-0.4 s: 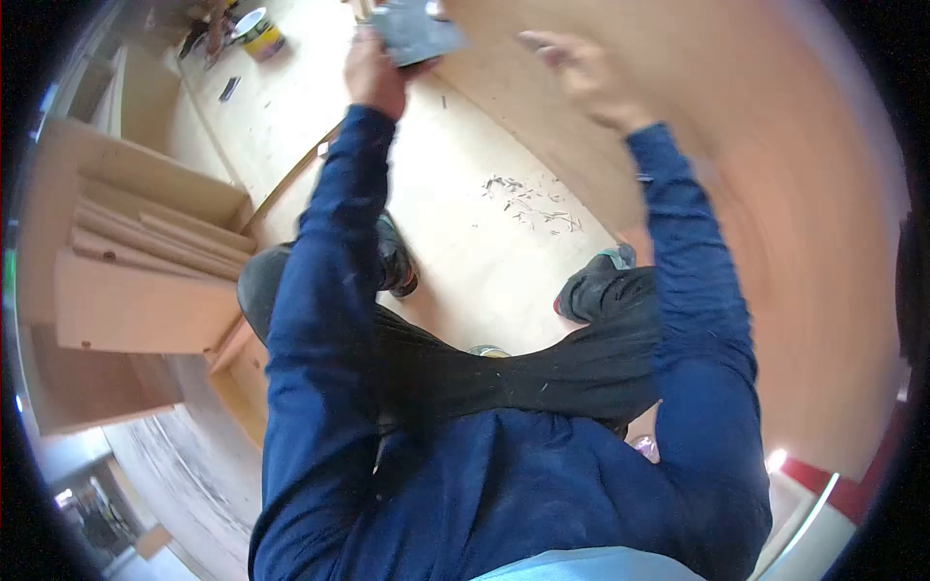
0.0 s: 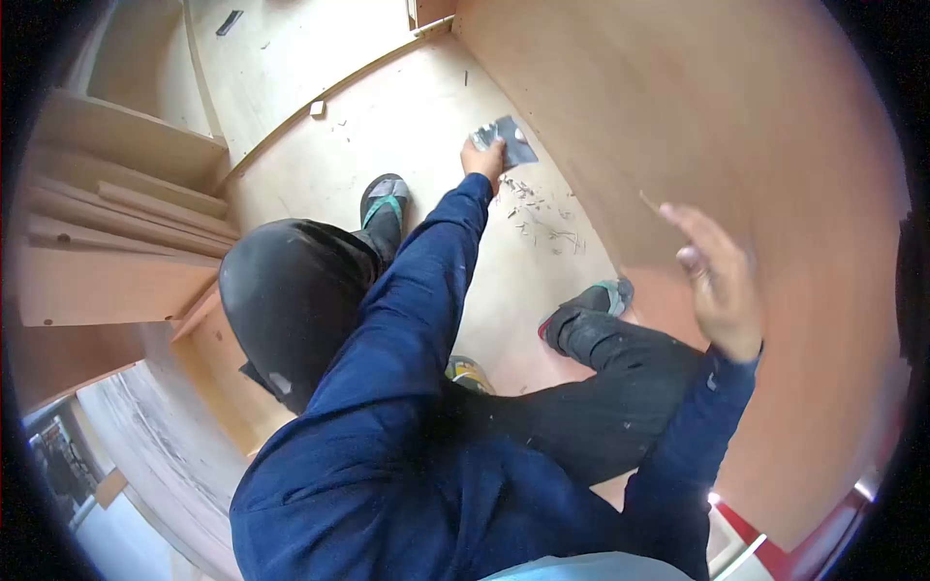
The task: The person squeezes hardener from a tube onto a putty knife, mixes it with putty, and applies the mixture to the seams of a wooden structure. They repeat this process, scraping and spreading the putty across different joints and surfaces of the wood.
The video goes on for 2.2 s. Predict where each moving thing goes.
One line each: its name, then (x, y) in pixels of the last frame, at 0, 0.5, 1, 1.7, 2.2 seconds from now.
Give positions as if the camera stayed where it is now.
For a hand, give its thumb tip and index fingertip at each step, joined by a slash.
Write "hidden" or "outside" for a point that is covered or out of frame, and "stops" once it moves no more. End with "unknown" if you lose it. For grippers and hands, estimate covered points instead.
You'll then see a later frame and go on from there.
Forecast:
wide putty-smeared steel scraper: (507, 142) (519, 140) (523, 130) (514, 139) (516, 110)
thin steel putty blade: (655, 208) (607, 183) (603, 168) (594, 167) (592, 165)
left hand: (503, 134)/(492, 125) (516, 140)/(510, 140) (528, 133)/(523, 137) (514, 139)/(511, 144) (523, 116)/(518, 117)
right hand: (692, 253)/(683, 215) (628, 201)/(611, 177) (625, 178)/(606, 160) (610, 173)/(597, 162) (610, 170)/(595, 158)

